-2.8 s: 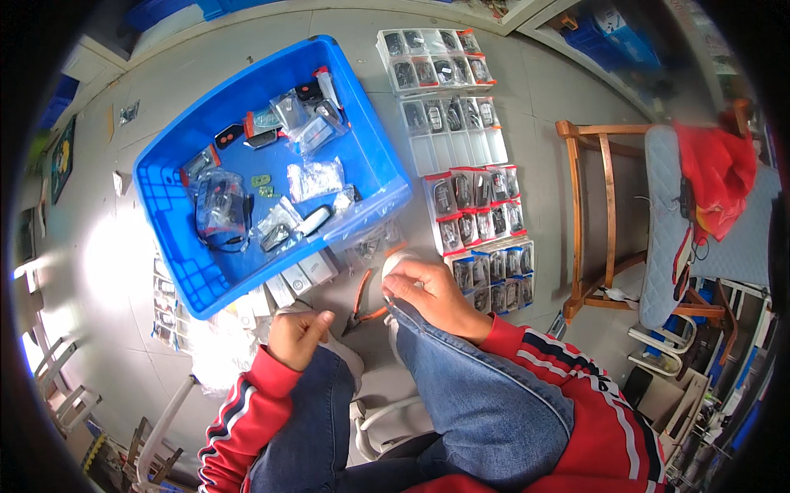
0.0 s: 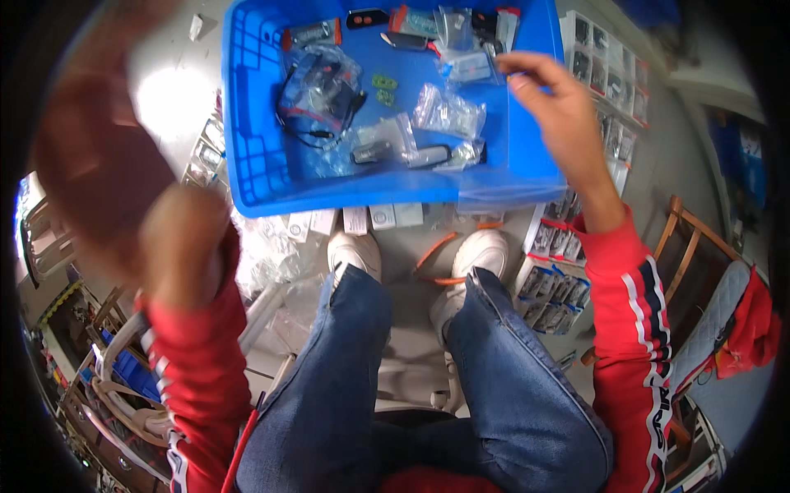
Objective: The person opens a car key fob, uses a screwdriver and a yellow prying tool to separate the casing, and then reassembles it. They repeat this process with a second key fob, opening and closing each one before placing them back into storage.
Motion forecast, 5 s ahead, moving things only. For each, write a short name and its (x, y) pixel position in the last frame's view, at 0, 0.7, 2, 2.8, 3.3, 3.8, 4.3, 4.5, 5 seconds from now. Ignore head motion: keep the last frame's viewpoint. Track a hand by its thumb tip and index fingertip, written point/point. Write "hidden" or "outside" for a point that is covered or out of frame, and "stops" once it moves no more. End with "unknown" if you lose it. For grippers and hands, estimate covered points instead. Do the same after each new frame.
black key fob in a clear labeled bag: (454, 31) (459, 29) (471, 277) (497, 266) (496, 281) (486, 271) (485, 286) (487, 285) (466, 273)
right hand: (511, 78)/(499, 56) (465, 41)/(472, 33) (519, 260)/(494, 222) (538, 282)/(524, 232) (529, 308)/(513, 232) (501, 274)/(493, 240) (505, 283)/(491, 257) (504, 287)/(491, 262) (494, 300)/(475, 246)

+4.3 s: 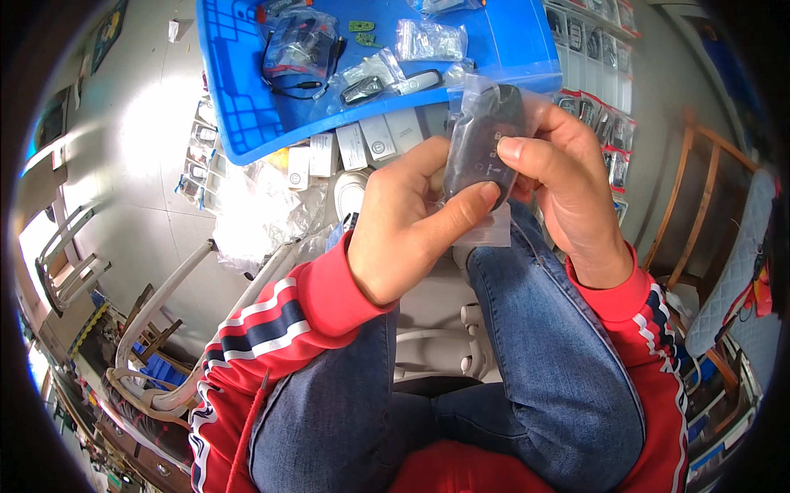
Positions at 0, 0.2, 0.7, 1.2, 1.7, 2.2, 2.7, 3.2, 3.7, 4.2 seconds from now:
black key fob in a clear labeled bag: (484, 148) (486, 148) (457, 134) (465, 132) (456, 157) (459, 161) (451, 166) (449, 167) (450, 167) (457, 164)
left hand: (495, 189)/(487, 167) (491, 193)/(485, 170) (394, 122)/(413, 61) (454, 75)/(458, 39) (473, 99)/(465, 50) (478, 106)/(469, 57) (485, 119)/(465, 57) (471, 106)/(468, 57) (470, 108)/(470, 58) (477, 110)/(471, 60)
right hand: (506, 139)/(485, 120) (506, 143)/(485, 125) (497, 158)/(467, 121) (452, 186)/(436, 154) (419, 199)/(414, 180) (420, 204)/(413, 188) (418, 209)/(411, 191) (416, 211)/(410, 196) (418, 211)/(410, 199) unknown

